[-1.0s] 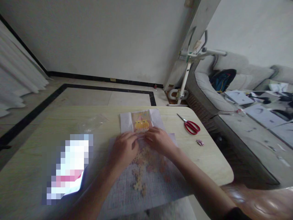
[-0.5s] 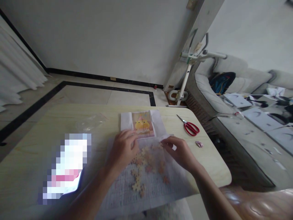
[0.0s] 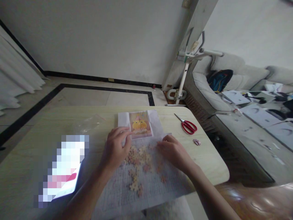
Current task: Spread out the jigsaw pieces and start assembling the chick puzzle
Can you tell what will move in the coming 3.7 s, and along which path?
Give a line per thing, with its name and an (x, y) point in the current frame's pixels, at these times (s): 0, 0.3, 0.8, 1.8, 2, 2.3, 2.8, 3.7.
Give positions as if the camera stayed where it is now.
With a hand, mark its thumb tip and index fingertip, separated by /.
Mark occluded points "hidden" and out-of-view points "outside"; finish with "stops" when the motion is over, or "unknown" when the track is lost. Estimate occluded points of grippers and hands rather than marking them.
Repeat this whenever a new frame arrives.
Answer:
right hand: (159, 147)/(158, 149) (160, 146)/(156, 146) (162, 157)/(161, 159) (162, 169)/(162, 169) (163, 166)/(162, 170) (164, 164)/(165, 170) (164, 162)/(163, 166) (161, 156)/(158, 158)

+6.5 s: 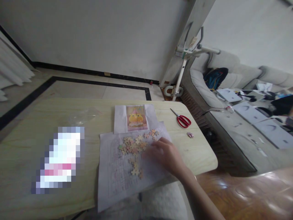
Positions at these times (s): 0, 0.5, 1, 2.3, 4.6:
pile of loose jigsaw pieces: (137, 149) (141, 146) (143, 145) (141, 146) (140, 144)
right hand: (152, 148)/(151, 147) (150, 152)/(151, 155) (151, 150)/(153, 155) (155, 146)/(155, 154) (156, 148)/(153, 150)

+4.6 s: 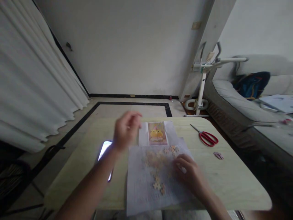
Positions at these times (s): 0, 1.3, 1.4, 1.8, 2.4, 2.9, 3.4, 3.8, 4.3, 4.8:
left hand: (142, 121)/(144, 119) (164, 163)/(167, 162) (163, 161)/(165, 163) (157, 154)/(159, 157) (151, 149)/(156, 145) (150, 151)/(157, 144) (146, 146)/(153, 141) (146, 146)/(154, 141) (149, 147)/(154, 143) (150, 146)/(154, 143)
right hand: (176, 164)/(173, 167) (174, 163)/(172, 162) (173, 158)/(173, 162) (185, 150)/(184, 153) (173, 162)/(170, 160) (168, 165)/(168, 167) (171, 163)/(170, 166) (185, 160)/(182, 158) (177, 166)/(175, 166) (176, 171)/(174, 169)

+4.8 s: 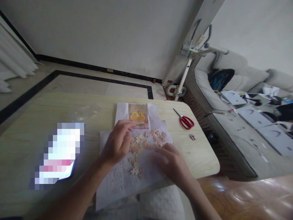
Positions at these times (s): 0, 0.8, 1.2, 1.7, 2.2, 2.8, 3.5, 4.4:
right hand: (157, 155)/(155, 153) (158, 153)/(155, 151) (138, 174)/(138, 177) (137, 169)/(140, 174) (136, 170)/(138, 174) (150, 157)/(148, 161) (140, 167)/(142, 173) (148, 152)/(144, 149)

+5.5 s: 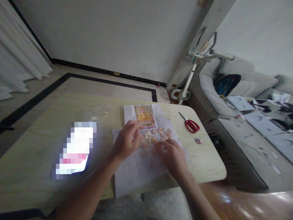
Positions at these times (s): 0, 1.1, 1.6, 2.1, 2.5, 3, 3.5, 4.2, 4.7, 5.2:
printed paper sheet: (147, 158) (148, 157) (148, 157) (148, 157) (148, 157) (148, 157) (148, 157) (148, 161) (145, 163) (147, 163)
pile of loose jigsaw pieces: (152, 139) (153, 137) (152, 138) (154, 139) (154, 139) (154, 139) (144, 140) (145, 145) (145, 152) (151, 155)
left hand: (139, 130)/(143, 129) (140, 132)/(145, 130) (148, 136)/(148, 137) (150, 139)/(149, 141) (152, 152)/(153, 154) (138, 132)/(141, 129) (131, 128)/(134, 126) (127, 159)/(130, 147) (126, 158)/(131, 145) (139, 145)/(140, 145)
right hand: (157, 146)/(157, 147) (154, 140)/(153, 144) (159, 138)/(157, 143) (168, 152)/(166, 141) (157, 157)/(154, 150) (168, 146)/(166, 140) (148, 139)/(150, 139) (150, 139)/(150, 142) (151, 140)/(147, 139) (160, 136)/(156, 133)

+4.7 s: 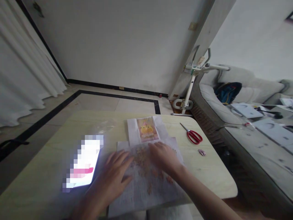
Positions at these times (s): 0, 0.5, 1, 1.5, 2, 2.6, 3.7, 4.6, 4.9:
pile of loose jigsaw pieces: (148, 164) (154, 168) (156, 166) (156, 166) (151, 166) (152, 165) (146, 161) (147, 159) (148, 159)
left hand: (130, 171)/(135, 157) (142, 158)/(144, 157) (145, 152)/(147, 154) (147, 147)/(149, 148) (146, 156)/(144, 158) (144, 155)/(144, 158) (127, 158)/(128, 158) (134, 141)/(137, 142) (131, 142)/(136, 139)
right hand: (154, 152)/(150, 151) (162, 148)/(158, 145) (167, 146)/(163, 144) (172, 146)/(169, 142) (155, 156)/(155, 160) (157, 148)/(155, 150) (149, 155)/(150, 160) (154, 157)/(151, 159) (147, 156)/(147, 160)

